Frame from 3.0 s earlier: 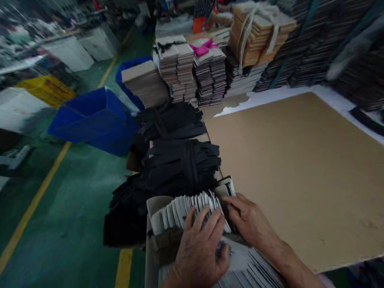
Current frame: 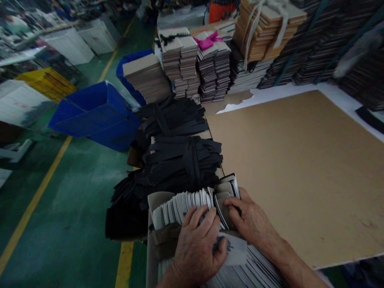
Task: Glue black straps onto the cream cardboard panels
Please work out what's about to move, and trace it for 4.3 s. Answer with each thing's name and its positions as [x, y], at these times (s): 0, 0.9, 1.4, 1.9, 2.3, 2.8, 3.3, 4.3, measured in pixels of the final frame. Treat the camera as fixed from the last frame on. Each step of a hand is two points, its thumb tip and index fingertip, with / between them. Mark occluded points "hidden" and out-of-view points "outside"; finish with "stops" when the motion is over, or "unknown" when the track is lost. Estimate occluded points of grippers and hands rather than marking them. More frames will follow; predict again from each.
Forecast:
bundle of cream cardboard panels: [207, 234] [205, 235] [206, 237] [211, 238] [210, 239] [213, 241] [212, 242] [207, 241]
right hand: [233, 207]/[224, 207] [223, 209]/[220, 204] [224, 208]/[219, 201] [229, 208]/[223, 212] [231, 207]/[223, 211] [230, 205]/[224, 211] [224, 207]/[223, 213] [228, 210]/[219, 210]

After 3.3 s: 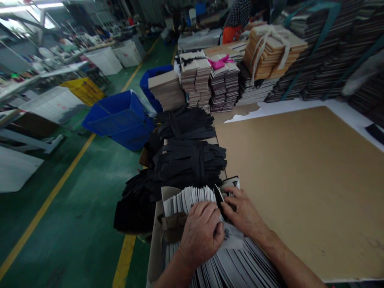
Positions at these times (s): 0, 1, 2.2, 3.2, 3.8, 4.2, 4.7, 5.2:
left hand: [219, 224]/[222, 211] [216, 225]/[218, 209] [215, 224]/[217, 210] [214, 228]/[217, 210] [213, 229]/[216, 210] [212, 229]/[215, 211] stops
right hand: [223, 202]/[223, 209] [227, 206]/[219, 205] [224, 202]/[217, 193] [224, 204]/[217, 203] [218, 205]/[218, 207] [224, 204]/[217, 198] [216, 203]/[217, 208] [221, 204]/[214, 203]

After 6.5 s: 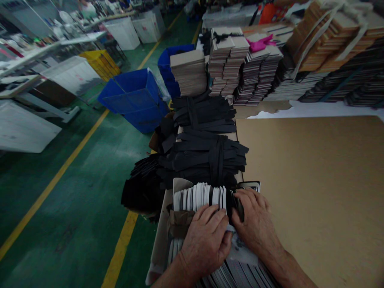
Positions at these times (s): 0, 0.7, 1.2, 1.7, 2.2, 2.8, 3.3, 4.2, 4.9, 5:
left hand: [229, 235]/[231, 218] [228, 233]/[230, 219] [228, 233]/[231, 218] [228, 232]/[230, 220] [228, 231]/[229, 224] [220, 233]/[225, 217] [221, 232]/[226, 216] [221, 228]/[231, 215] [223, 237]/[224, 218] [223, 236]/[224, 217]
right hand: [237, 206]/[233, 197] [234, 207]/[230, 211] [228, 206]/[230, 211] [235, 207]/[229, 198] [232, 205]/[228, 208] [233, 205]/[225, 199] [228, 203]/[227, 207] [235, 205]/[228, 205] [231, 206]/[225, 206] [228, 206]/[225, 208]

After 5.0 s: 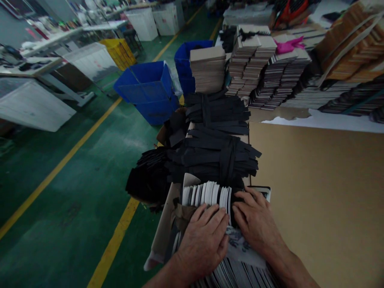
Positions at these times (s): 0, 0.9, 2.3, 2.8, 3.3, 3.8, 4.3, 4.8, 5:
right hand: [236, 207]/[232, 209] [236, 208]/[232, 210] [238, 208]/[229, 209] [229, 205]/[229, 208] [234, 204]/[230, 200] [235, 208]/[228, 208] [228, 205]/[227, 208] [230, 205]/[228, 208] [233, 205]/[227, 197]

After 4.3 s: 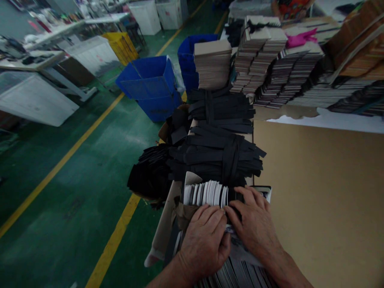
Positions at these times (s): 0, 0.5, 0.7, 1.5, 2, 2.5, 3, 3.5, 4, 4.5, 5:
bundle of cream cardboard panels: [224, 231] [224, 232] [224, 232] [223, 230] [223, 231] [222, 233] [218, 231] stops
left hand: [227, 235]/[230, 217] [228, 235]/[230, 218] [228, 234]/[230, 219] [227, 234]/[230, 217] [228, 233]/[231, 223] [213, 230]/[221, 219] [207, 207]/[200, 192] [205, 211]/[200, 190] stops
right hand: [230, 206]/[230, 208] [233, 206]/[230, 208] [236, 206]/[230, 197] [230, 206]/[228, 208] [230, 207]/[226, 208] [231, 205]/[228, 197] [228, 207]/[222, 206] [219, 204]/[221, 207] [219, 204]/[222, 206] [220, 205]/[222, 205] [224, 206]/[218, 206]

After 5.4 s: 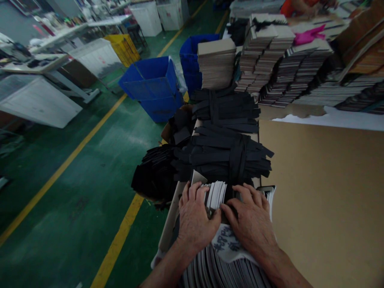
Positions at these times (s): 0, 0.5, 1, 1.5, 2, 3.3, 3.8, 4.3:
right hand: [226, 204]/[229, 208] [229, 204]/[228, 206] [228, 206]/[226, 207] [226, 204]/[227, 204] [228, 206]/[224, 207] [231, 205]/[225, 200] [227, 205]/[223, 205] [223, 203]/[224, 205]

